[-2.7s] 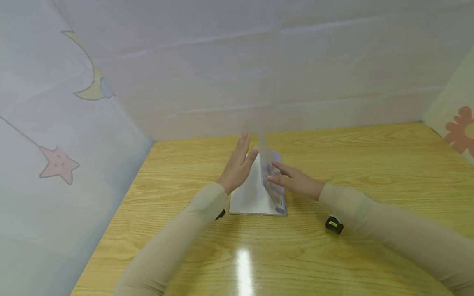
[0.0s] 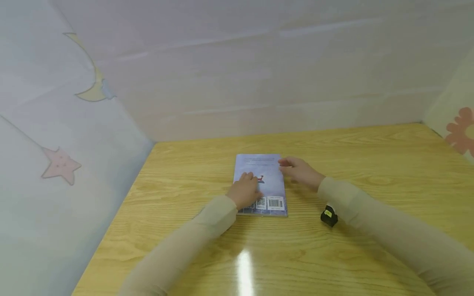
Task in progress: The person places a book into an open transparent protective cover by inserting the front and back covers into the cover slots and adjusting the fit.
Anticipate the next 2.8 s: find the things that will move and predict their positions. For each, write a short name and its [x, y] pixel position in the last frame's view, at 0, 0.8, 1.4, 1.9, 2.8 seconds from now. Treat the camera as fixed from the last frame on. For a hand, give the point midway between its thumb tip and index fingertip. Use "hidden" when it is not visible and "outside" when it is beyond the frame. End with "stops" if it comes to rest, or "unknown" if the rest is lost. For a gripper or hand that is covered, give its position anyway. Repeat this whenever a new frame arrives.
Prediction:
deer picture book in transparent cover: [259, 183] [259, 184] [254, 179] [252, 173] hidden
left hand: [265, 188] [287, 183] [285, 179] [276, 176] unknown
right hand: [284, 166] [294, 164] [299, 165] [301, 162] unknown

